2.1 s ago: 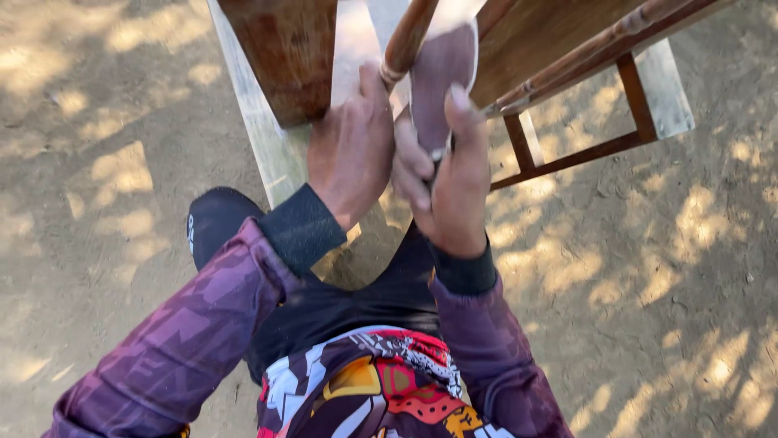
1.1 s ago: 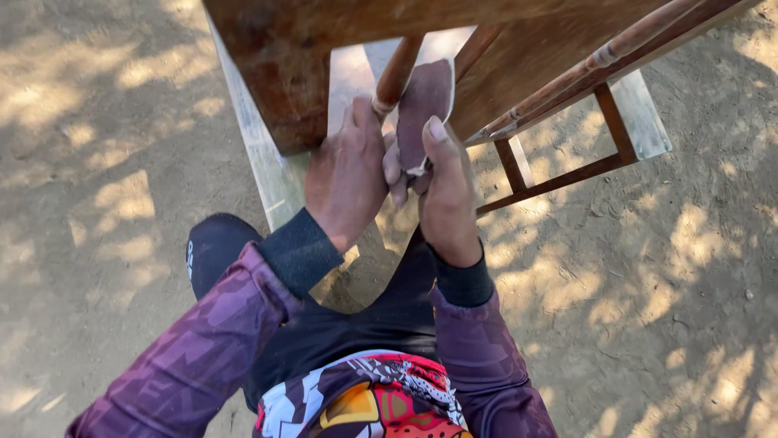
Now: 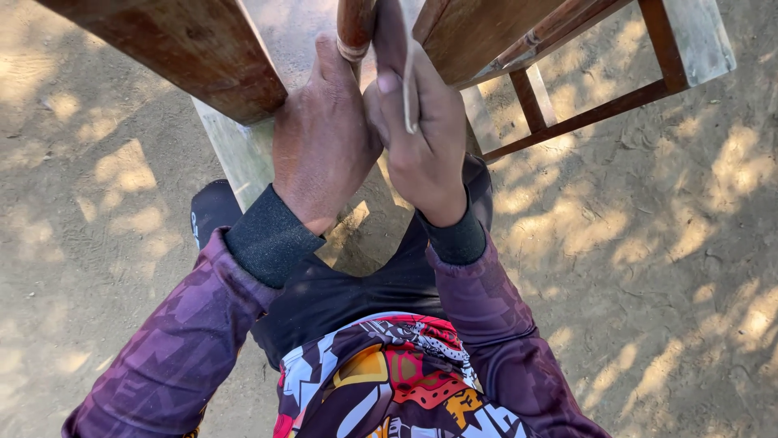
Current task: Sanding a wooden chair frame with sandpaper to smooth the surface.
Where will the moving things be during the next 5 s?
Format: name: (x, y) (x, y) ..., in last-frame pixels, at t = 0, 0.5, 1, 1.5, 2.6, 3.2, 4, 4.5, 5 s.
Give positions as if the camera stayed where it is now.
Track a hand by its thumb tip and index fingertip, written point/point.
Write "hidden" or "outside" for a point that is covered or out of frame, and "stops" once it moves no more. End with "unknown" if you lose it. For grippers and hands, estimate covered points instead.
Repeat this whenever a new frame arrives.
folded reddish-brown sandpaper: (394, 46) (401, 50) (388, 69) (399, 62) (391, 100) (414, 95) (384, 84) (428, 82) (370, 75)
left hand: (370, 88)/(343, 58) (353, 86)/(327, 60) (350, 88)/(339, 82) (365, 83)/(350, 39) (352, 83)/(365, 88) (348, 93)/(356, 92) (325, 50)/(326, 78) (351, 75)/(349, 82) (348, 62)/(333, 77)
right hand: (383, 72)/(371, 24) (380, 76)/(389, 111) (367, 84)/(347, 57) (379, 90)/(354, 68) (355, 89)/(391, 124) (374, 97)/(394, 132) (359, 108)/(347, 119) (373, 80)/(381, 120) (357, 103)/(350, 120)

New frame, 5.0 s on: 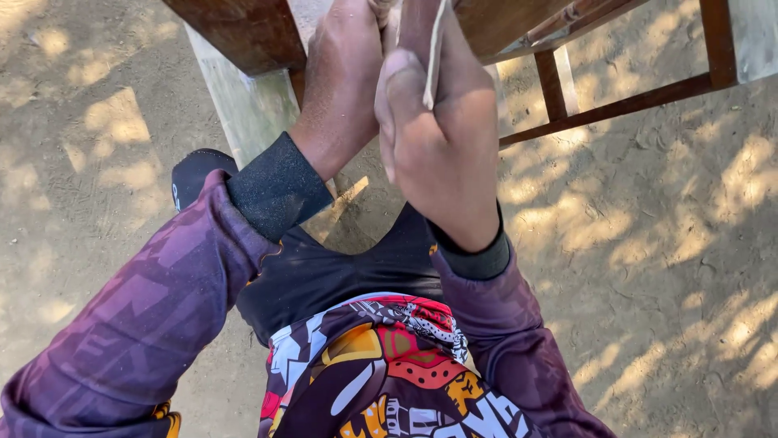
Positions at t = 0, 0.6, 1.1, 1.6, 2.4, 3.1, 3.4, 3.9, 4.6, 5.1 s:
folded reddish-brown sandpaper: (421, 27) (430, 41) (417, 6) outside (497, 51) (459, 27) (462, 15) (445, 39) (431, 37) (452, 36)
left hand: (386, 18)/(368, 35) (386, 3)/(367, 27) (400, 25)/(386, 27) (400, 12)/(381, 29) (408, 14)/(396, 13) (408, 25)/(391, 22) (406, 18)/(383, 25) (373, 42)/(386, 33) (373, 41)/(382, 42) (366, 49)/(382, 52)
right hand: (400, 62)/(392, 81) (386, 77)/(389, 149) (373, 38)/(397, 1) outside/(415, 73) (493, 30)/(481, 54) (449, 42)/outside (457, 33)/outside (436, 35)/outside (428, 48)/(422, 6) unknown

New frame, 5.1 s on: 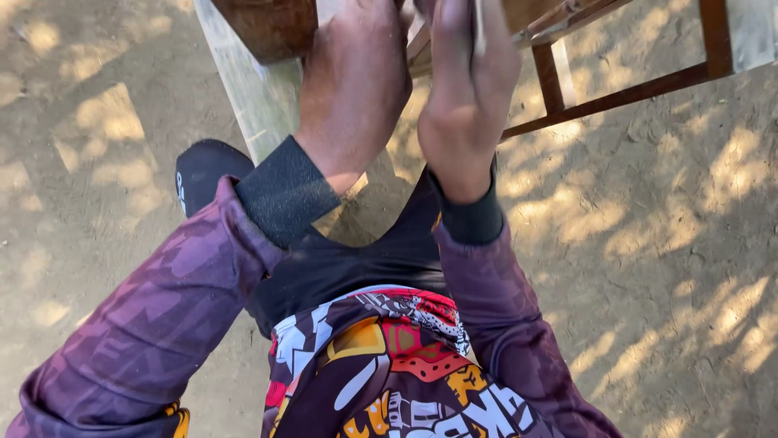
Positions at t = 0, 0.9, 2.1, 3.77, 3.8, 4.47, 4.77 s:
folded reddish-brown sandpaper: (466, 21) (503, 20) (446, 11) (471, 22) (472, 22) (468, 8) (481, 4)
left hand: (373, 36)/(389, 39) (366, 32)/(390, 41) (371, 21)/(382, 17) (395, 39)/(394, 67) (393, 37)/(398, 50) (385, 34)/outside (392, 31)/(416, 13)

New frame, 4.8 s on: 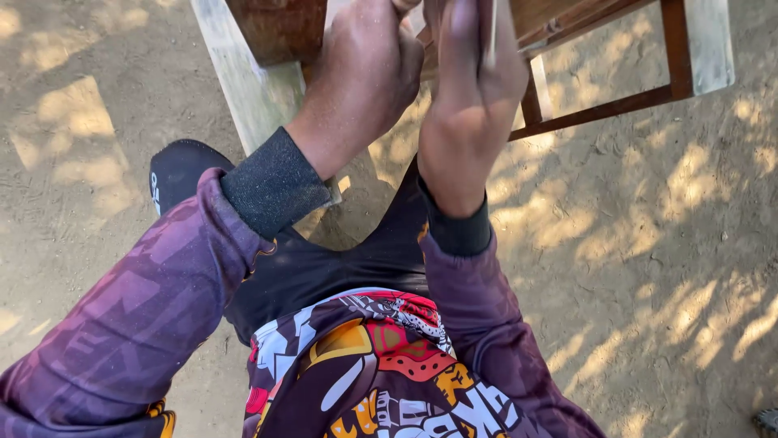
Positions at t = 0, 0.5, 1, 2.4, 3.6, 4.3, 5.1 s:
folded reddish-brown sandpaper: (484, 19) outside outside outside outside outside outside
left hand: (390, 39)/(414, 23) (390, 31)/outside outside/(395, 1) outside outside (369, 8)/outside (376, 21)/(385, 20)
right hand: (460, 7)/outside outside (465, 8)/outside outside outside (447, 28)/outside outside

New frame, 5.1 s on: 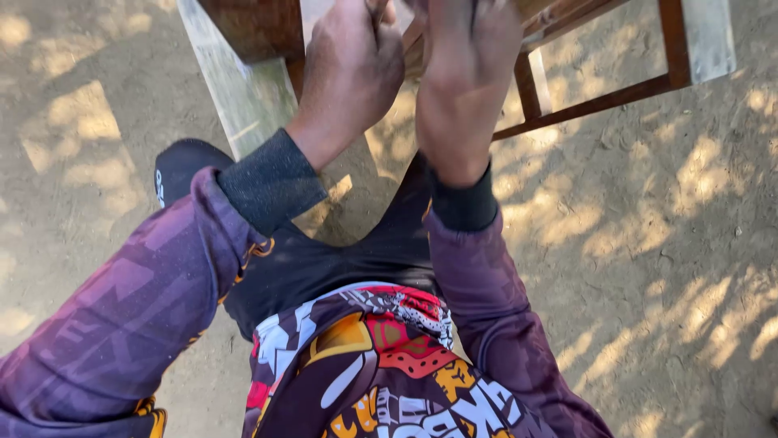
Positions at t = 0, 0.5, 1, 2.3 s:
folded reddish-brown sandpaper: (474, 10) (467, 22) (470, 27) hidden
right hand: outside (444, 3)/(420, 23) outside (464, 17)/(438, 40)

